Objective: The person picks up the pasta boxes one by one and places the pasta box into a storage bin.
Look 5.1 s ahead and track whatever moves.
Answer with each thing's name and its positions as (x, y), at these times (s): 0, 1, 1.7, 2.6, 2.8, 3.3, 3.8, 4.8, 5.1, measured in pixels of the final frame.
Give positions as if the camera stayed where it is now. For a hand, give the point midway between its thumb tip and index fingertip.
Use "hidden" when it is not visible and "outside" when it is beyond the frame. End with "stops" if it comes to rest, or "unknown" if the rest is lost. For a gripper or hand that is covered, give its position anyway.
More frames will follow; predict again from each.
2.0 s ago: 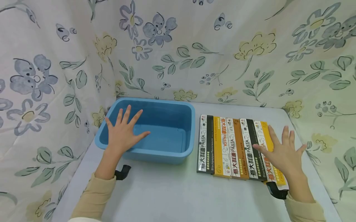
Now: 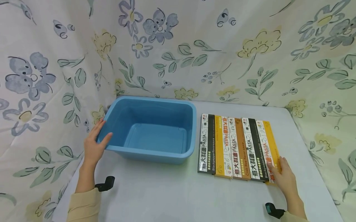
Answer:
yellow and white pasta box: (268, 150) (268, 150) (269, 149) (273, 149) (274, 146) (271, 139) (262, 134) (238, 129) (227, 126)
right hand: (277, 160) (277, 163) (279, 167) (285, 165) (288, 164) (287, 157) (280, 153) (256, 148) (247, 145)

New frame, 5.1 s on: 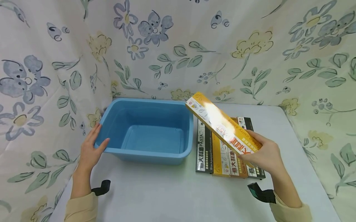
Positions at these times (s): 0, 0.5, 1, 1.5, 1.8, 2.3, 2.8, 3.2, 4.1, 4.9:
yellow and white pasta box: (224, 125) (204, 126) (185, 122) (164, 123) (158, 125) (155, 135) (148, 138) (145, 142) (145, 142) (151, 146)
right hand: (243, 143) (225, 142) (207, 136) (185, 133) (177, 131) (167, 137) (158, 142) (155, 144) (152, 145) (146, 132)

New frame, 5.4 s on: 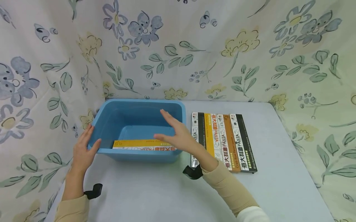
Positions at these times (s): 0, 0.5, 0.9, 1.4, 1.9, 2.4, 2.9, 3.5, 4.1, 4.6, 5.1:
right hand: (156, 122) (179, 122) (191, 126) (205, 132) (212, 138) (222, 145) (246, 147) (249, 157) (251, 161) (254, 161) (251, 161)

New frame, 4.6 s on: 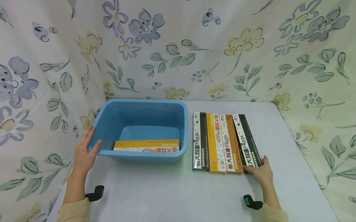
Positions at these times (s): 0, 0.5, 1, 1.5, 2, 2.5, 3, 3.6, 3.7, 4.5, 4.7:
black and white pasta box: (246, 141) (246, 140) (247, 140) (250, 139) (251, 134) (252, 130) (251, 128) (244, 126) (243, 125) (234, 125) (232, 127)
right hand: (257, 162) (254, 162) (255, 160) (260, 160) (262, 155) (263, 152) (264, 150) (259, 148) (258, 147) (251, 147) (250, 147)

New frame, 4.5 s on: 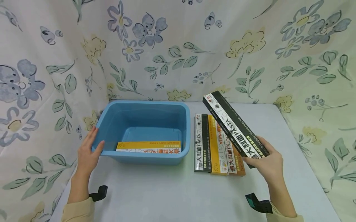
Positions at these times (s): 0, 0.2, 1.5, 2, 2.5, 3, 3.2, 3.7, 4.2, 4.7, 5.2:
black and white pasta box: (236, 126) (234, 128) (208, 128) (204, 128) (196, 127) (184, 123) (182, 124) (178, 122) (168, 125) (163, 127) (156, 128)
right hand: (253, 148) (252, 149) (228, 144) (225, 143) (218, 140) (208, 133) (206, 133) (201, 130) (189, 129) (182, 127) (170, 125)

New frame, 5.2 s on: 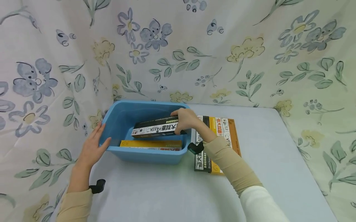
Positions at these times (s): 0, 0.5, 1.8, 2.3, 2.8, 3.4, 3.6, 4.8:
black and white pasta box: (159, 126) (154, 125) (154, 128) (154, 133) stops
right hand: (172, 124) (163, 121) (161, 125) (162, 122) (176, 110) (197, 120) (205, 122) (228, 136)

